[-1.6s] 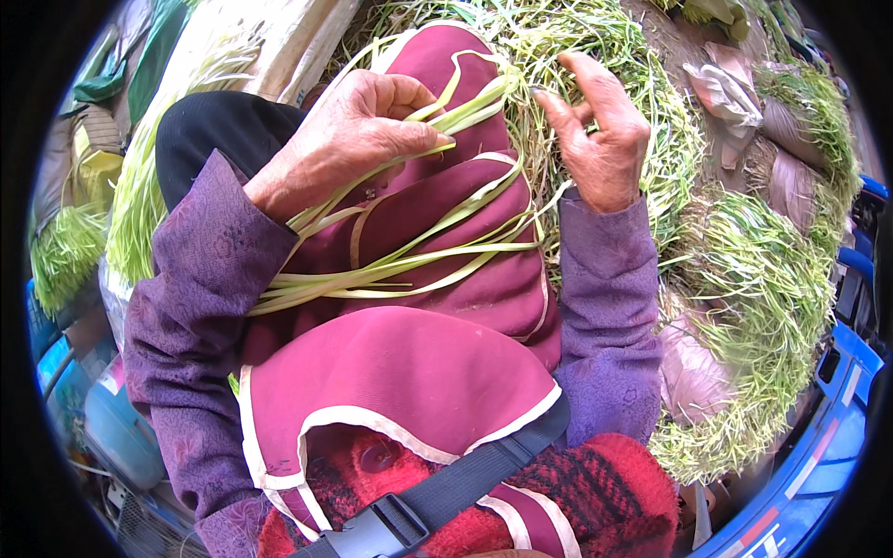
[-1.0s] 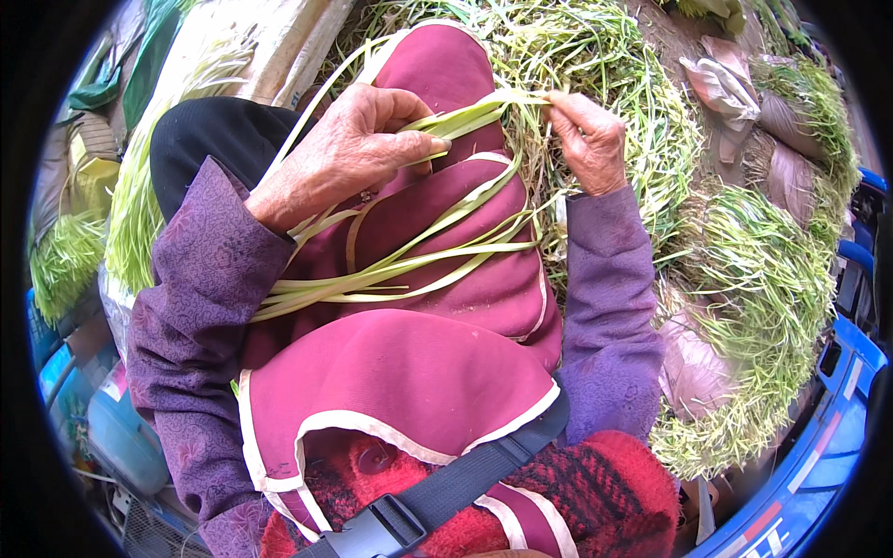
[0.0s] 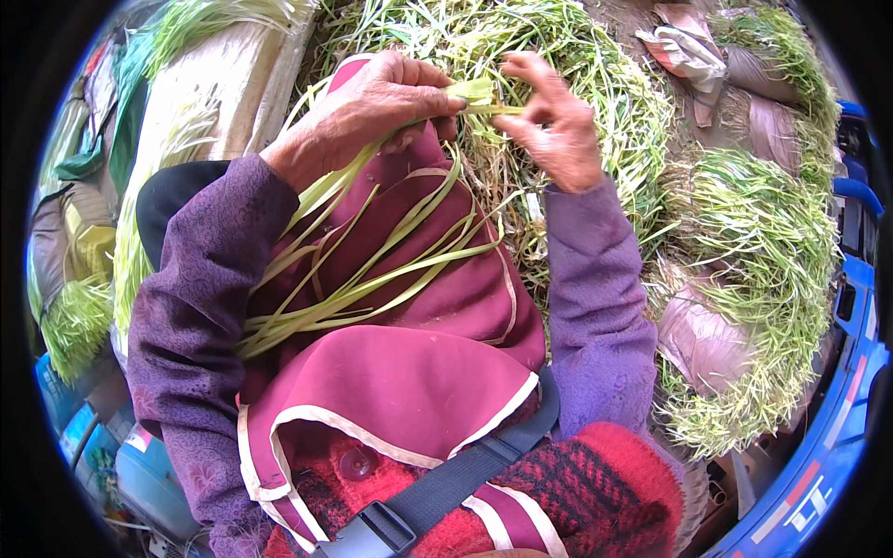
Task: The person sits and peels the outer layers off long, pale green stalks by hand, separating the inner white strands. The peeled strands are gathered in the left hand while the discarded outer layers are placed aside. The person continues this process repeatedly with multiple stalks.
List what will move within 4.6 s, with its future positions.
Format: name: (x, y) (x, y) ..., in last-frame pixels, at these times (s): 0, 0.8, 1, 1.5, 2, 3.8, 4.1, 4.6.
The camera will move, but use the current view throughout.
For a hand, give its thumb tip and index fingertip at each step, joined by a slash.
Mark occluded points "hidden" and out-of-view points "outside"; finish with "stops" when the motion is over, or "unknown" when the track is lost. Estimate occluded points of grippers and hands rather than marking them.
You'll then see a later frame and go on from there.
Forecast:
large bunch of pale green stalks: (366, 156) (362, 171) (361, 171) (357, 181) (283, 180) (251, 223) stops
small bunch of pale green stalks: (370, 283) (370, 283) (370, 283) (370, 283) (370, 283) (357, 211) (355, 208) (359, 221)
left hand: (462, 104)/(455, 117) (450, 101)/(450, 106) (452, 103)/(452, 107) (455, 106)/(451, 113) (325, 24)/(318, 11) (363, 228)/(375, 218) (368, 228)/(375, 210) (372, 234)/(370, 210)
right hand: (499, 119)/(507, 68) (501, 104)/(499, 93) (502, 96)/(489, 83) (470, 99)/(465, 90) (575, 174)/(563, 156) (425, 153)/(397, 114) (428, 159)/(393, 136) (419, 172)/(386, 155)

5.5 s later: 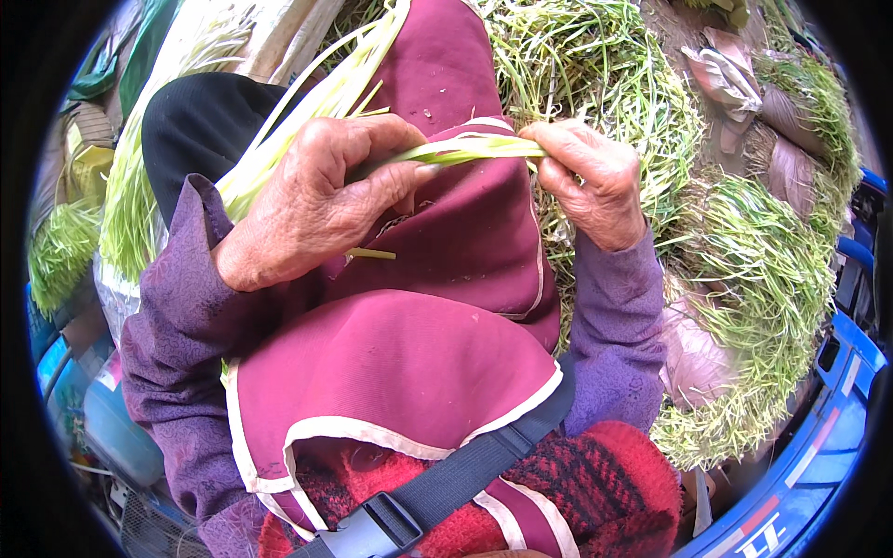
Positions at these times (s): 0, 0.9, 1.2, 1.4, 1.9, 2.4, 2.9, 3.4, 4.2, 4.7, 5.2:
large bunch of pale green stalks: (307, 114) (307, 114) (307, 114) (258, 190) (236, 219) (122, 83) (267, 93) outside outside (329, 8) (320, 12)
small bunch of pale green stalks: (419, 156) (388, 173) (388, 173) (311, 231) (306, 246) hidden hidden hidden hidden hidden hidden
left hand: (425, 175)/(425, 174) (352, 206)/(362, 126) (179, 222)/(148, 184) (189, 282)/(179, 235) (205, 344)/(172, 286) (76, 166)/(67, 143) (214, 110)/(215, 82) (314, 1)/outside outside outside outside
right hand: (538, 152)/(527, 129) (533, 217)/(538, 201) (523, 208)/(520, 201) (525, 206)/(521, 199) (532, 197)/(530, 190) (546, 162)/(546, 150) (279, 126)/(221, 10) (310, 31)/(306, 20) (287, 60)/(305, 25) outside outside

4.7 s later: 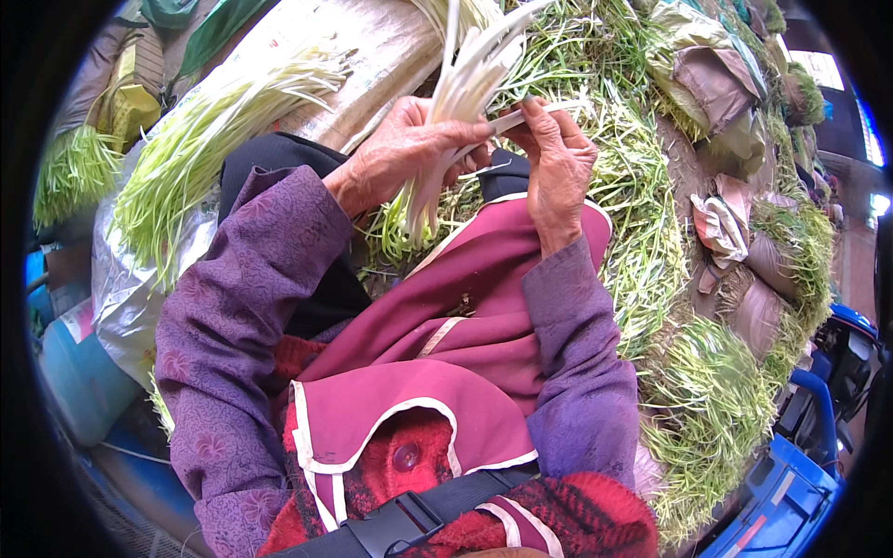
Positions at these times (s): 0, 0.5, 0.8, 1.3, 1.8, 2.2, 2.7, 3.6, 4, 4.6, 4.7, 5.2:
large bunch of pale green stalks: (446, 126) (438, 125) (438, 127) (453, 140) (437, 128) (450, 144) (474, 142) (472, 148) (461, 144) (471, 157) (470, 155) (496, 163)
left hand: (487, 128)/(492, 129) (479, 130)/(482, 129) (478, 131)/(481, 130) (502, 150)/(494, 164) (482, 118)/(484, 127) (496, 132)/(492, 151) (504, 156)/(502, 172) (489, 126)/(498, 134) (496, 126)/(493, 150) (492, 126)/(498, 131) (487, 127)/(491, 126) (487, 151)/(484, 166)
right hand: (533, 105)/(523, 105) (517, 105)/(505, 105) (521, 106)/(510, 99) (552, 94)/(529, 93) (611, 99)/(589, 96) (508, 104)/(505, 104) (564, 95)/(562, 95) (561, 99)/(545, 96) (594, 102)/(580, 97) (529, 102)/(525, 99) (509, 104)/(502, 105) (592, 96)/(576, 92)

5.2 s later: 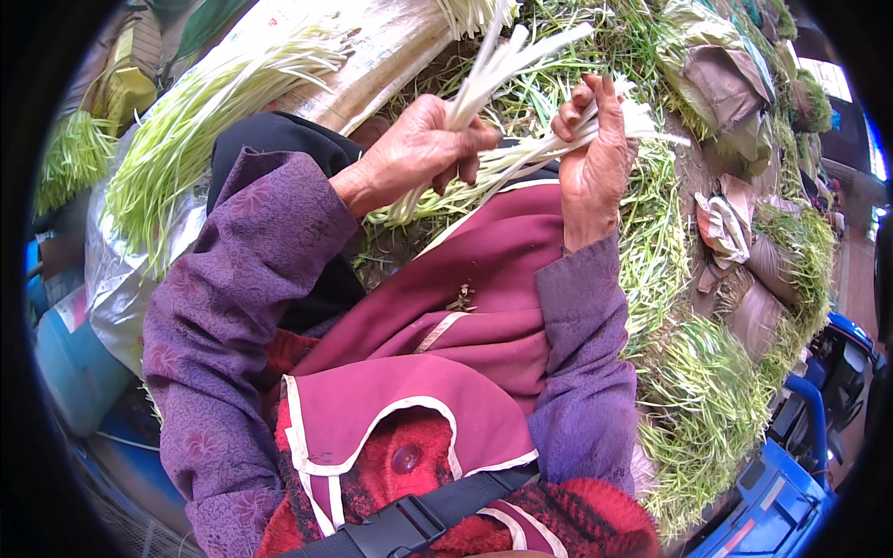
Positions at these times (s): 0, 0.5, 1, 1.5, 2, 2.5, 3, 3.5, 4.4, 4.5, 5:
large bunch of pale green stalks: (502, 151) (509, 147) (511, 153) (503, 155) (498, 162) (499, 161) (500, 169) (500, 173) (519, 157) stops
left hand: (496, 137)/(492, 153) (506, 110)/(504, 132) (493, 114)/(503, 129) (437, 31)/(463, 46) (493, 93)/(492, 121) (507, 69)/(509, 76) (509, 139)/(519, 126) (515, 150)/(509, 155) (495, 100)/(506, 117) (506, 120)/(509, 137) (496, 145)/(484, 160)
right hand: (610, 86)/(592, 80) (626, 97)/(608, 87) (577, 87)/(550, 88) (616, 87)/(588, 89) (494, 103)/(498, 99) (554, 87)/(543, 79) (499, 111)/(496, 102) (488, 114)/(488, 105) (594, 81)/(583, 75) (569, 84)/(559, 76) (582, 88)/(576, 76)

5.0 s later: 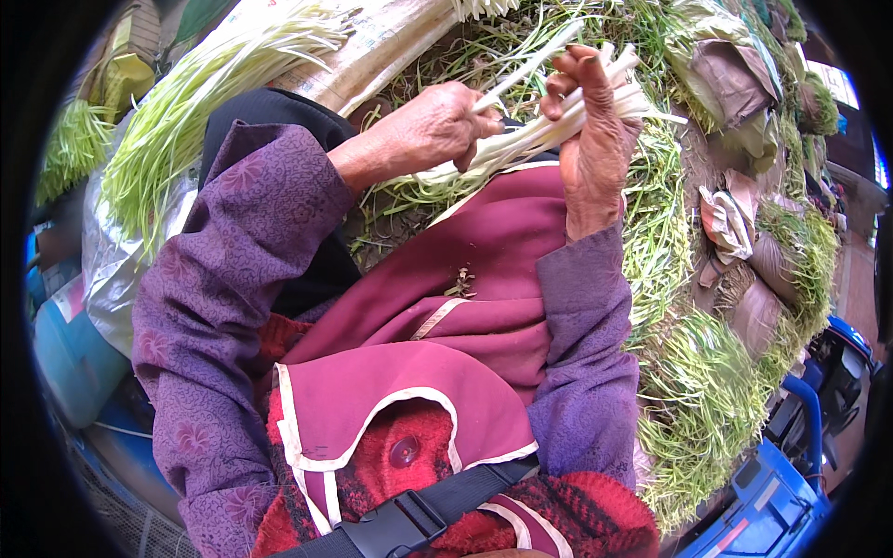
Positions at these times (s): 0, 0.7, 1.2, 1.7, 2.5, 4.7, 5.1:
large bunch of pale green stalks: (527, 139) (512, 144) (500, 133) (529, 137) (533, 137) hidden hidden
left hand: (500, 124)/(487, 140) (490, 49)/(507, 67) (491, 23)/(525, 67) (507, 97)/(511, 102) (494, 96)/(495, 95) (260, 47)/(252, 28) (276, 45)/(264, 26)
right hand: (592, 67)/(585, 55) (528, 78)/(532, 68) (462, 105)/(468, 80) (546, 71)/(552, 66) (585, 73)/(589, 70) (522, 142)/(524, 118) (505, 147)/(506, 126)

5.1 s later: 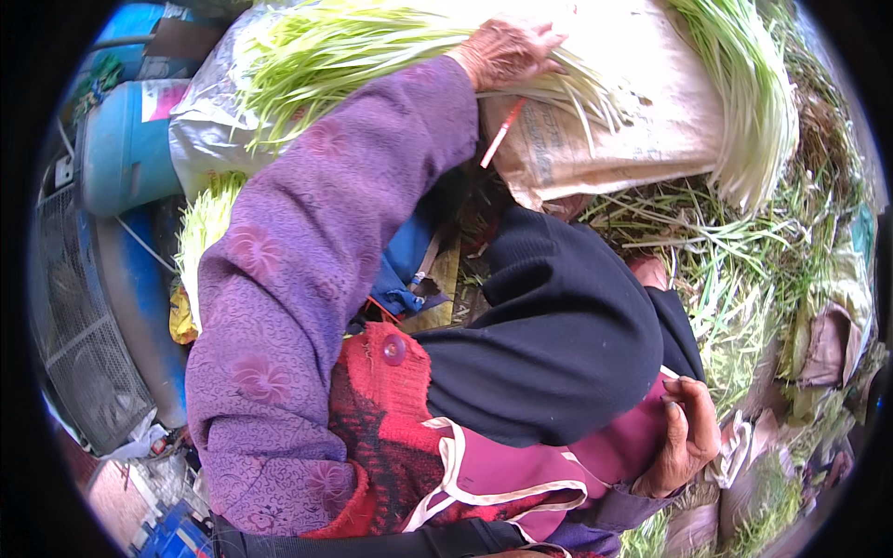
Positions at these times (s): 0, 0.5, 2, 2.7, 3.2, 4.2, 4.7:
pair of long white-green stalks: hidden hidden hidden (691, 230) (691, 230) (687, 229) (750, 368)
left hand: (561, 67)/(563, 34) (550, 68)/(554, 38) (588, 204)/(602, 176) (624, 234)/(621, 221) (638, 218)/(649, 208) (660, 242)/(649, 242) (752, 404)/(733, 401)
right hand: (671, 401)/(684, 379) (671, 404)/(686, 375) (678, 394)/(688, 370) (642, 437)/(668, 408) (620, 475)/(640, 446) (639, 460)/(657, 435) (679, 444)/(691, 420)

